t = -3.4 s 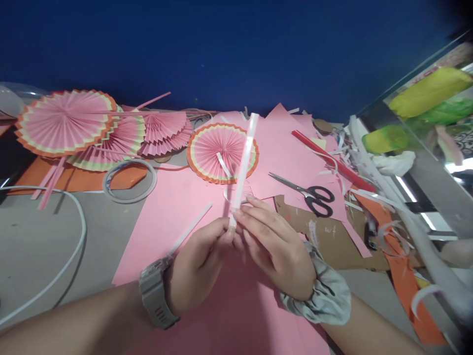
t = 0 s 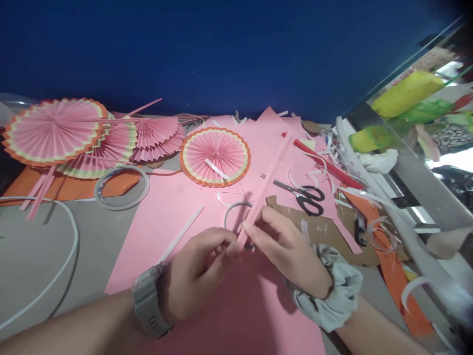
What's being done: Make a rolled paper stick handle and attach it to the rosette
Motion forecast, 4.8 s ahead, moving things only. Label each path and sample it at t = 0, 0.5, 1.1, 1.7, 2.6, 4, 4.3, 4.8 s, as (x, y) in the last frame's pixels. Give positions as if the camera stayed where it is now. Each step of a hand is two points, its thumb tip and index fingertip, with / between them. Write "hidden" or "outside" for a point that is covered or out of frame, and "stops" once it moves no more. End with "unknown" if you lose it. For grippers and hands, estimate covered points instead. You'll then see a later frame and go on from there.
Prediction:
pink paper strip: (266, 187) (234, 184) (225, 187) (219, 186) (235, 198) (276, 194) (275, 196) (268, 196)
left hand: (237, 244)/(240, 257) (230, 239)/(234, 258) (230, 241)/(228, 260) (231, 245)/(227, 262) (238, 250)/(239, 273) (236, 245)/(241, 259) (235, 242)/(237, 260) (236, 242)/(241, 256)
right hand: (245, 222)/(245, 235) (240, 231)/(250, 247) (245, 243)/(245, 249) (239, 238)/(244, 248) (240, 229)/(245, 244) (239, 223)/(244, 231) (234, 226)/(241, 234) (235, 223)/(237, 235)

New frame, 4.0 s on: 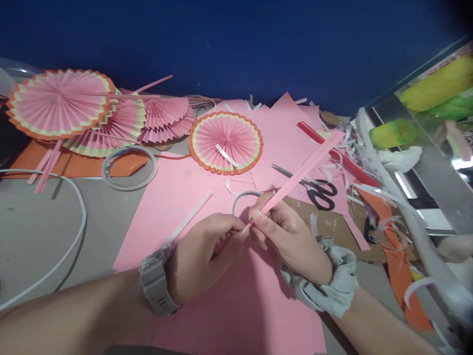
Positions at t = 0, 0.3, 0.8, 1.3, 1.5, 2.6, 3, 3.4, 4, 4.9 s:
pink paper strip: (294, 181) (294, 183) (285, 183) (285, 186) (283, 189) (276, 202) (276, 200) (274, 205) (272, 201) (272, 219)
left hand: (246, 231)/(250, 246) (246, 229)/(246, 246) (247, 229)/(250, 243) (244, 227)/(247, 246) (243, 227)/(246, 239) (239, 229)/(240, 248) (241, 228)/(236, 248) (245, 228)/(237, 250) (247, 229)/(245, 254) (256, 239)/(248, 258)
right hand: (252, 209)/(255, 218) (246, 212)/(252, 221) (248, 209)/(248, 221) (249, 206)/(251, 222) (251, 205)/(252, 215) (250, 209)/(252, 218) (263, 195)/(262, 209) (286, 185)/(277, 197) (378, 144)/(351, 165) (285, 189)/(301, 215)

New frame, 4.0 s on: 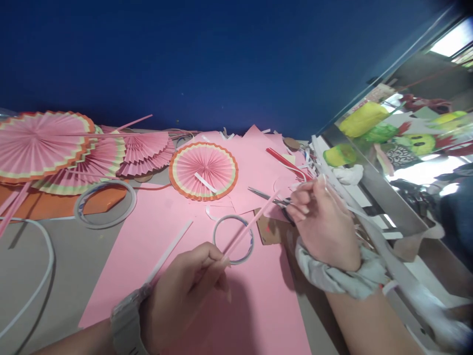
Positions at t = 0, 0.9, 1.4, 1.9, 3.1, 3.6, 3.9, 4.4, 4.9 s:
pink paper strip: (250, 226) (251, 245) (243, 242) (290, 212) (210, 222) stops
pink paper strip: (170, 251) (170, 251) (170, 251) (170, 251) (198, 324) (253, 268) (257, 248) (257, 244) (258, 241)
left hand: (227, 259)/(226, 286) (235, 269)/(228, 291) (232, 268)/(226, 291) outside (215, 257)/(233, 284) (212, 267)/(222, 306) (214, 284)/(224, 310) (219, 278)/(225, 303) (222, 277)/(227, 298)
right hand: (318, 176)/(304, 192) (256, 216)/(271, 240) (224, 252)/(241, 278) (286, 196)/(299, 227) (227, 255)/(232, 263) (282, 202)/(281, 210) unknown

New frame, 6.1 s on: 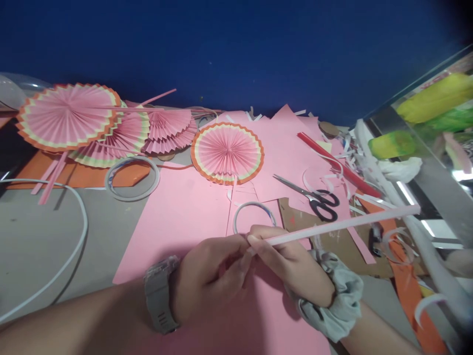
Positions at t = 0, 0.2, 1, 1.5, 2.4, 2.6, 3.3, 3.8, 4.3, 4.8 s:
right hand: (249, 235)/(255, 261) (248, 237)/(256, 262) (247, 242)/(262, 262) (249, 241)/(262, 261) (246, 245)/(263, 265) (245, 245)/(263, 265) (248, 243)/(262, 264) (245, 245)/(256, 265) (244, 245)/(260, 264) (251, 238)/(266, 262)

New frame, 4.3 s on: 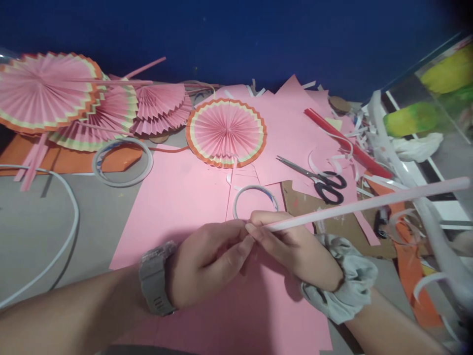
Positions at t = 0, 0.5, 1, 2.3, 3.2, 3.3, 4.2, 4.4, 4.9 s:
pink paper strip: (356, 207) (353, 206) (327, 203) (319, 201) (318, 201) (318, 201) (269, 167) (255, 190) (245, 190)
left hand: (254, 239)/(255, 264) (253, 235)/(255, 264) (259, 236)/(254, 260) (251, 242)/(255, 268) (254, 245)/(253, 267) (255, 246)/(253, 267) (238, 240)/(241, 250) (238, 244)/(242, 252) (237, 247)/(245, 253)
right hand: (244, 230)/(261, 249) (252, 222)/(267, 246) (255, 219)/(275, 244) (256, 230)/(277, 245) (255, 238)/(277, 250) (255, 236)/(274, 250) (267, 235)/(270, 251) (259, 234)/(259, 247) (265, 240)/(262, 252)

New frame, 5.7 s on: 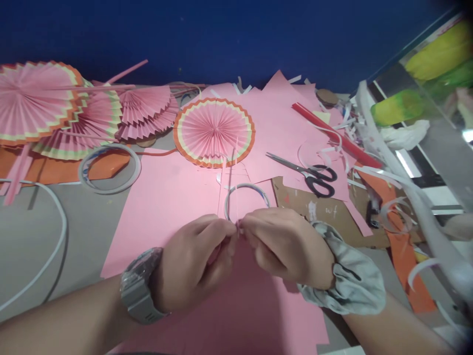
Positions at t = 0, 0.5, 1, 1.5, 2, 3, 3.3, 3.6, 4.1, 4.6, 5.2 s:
pink paper strip: (236, 185) (265, 212) (265, 206) (261, 184) (262, 186) (227, 165) (243, 186) (261, 180) (289, 170) (292, 172) (298, 174)
white tape backing strip: hidden (290, 174) (319, 158) (355, 137) (401, 112) stops
left hand: (226, 246)/(231, 253) (238, 250)/(230, 267) (237, 247)/(228, 267) (233, 230)/(229, 259) (241, 235)/(241, 257) (233, 226)/(229, 243) (242, 237)/(238, 261) (243, 236)/(244, 261) (239, 230)/(236, 227) (237, 228)/(237, 230) (235, 224)/(236, 227)
right hand: (255, 237)/(258, 249) (309, 165)/(314, 180) (447, 132)/(400, 155) (281, 187)/(266, 205) (253, 202)/(266, 218) (242, 227)/(256, 242) (247, 210)/(244, 219) (247, 218)/(244, 225) (237, 217)/(235, 217) (240, 212)/(238, 219) (238, 213)/(233, 217)

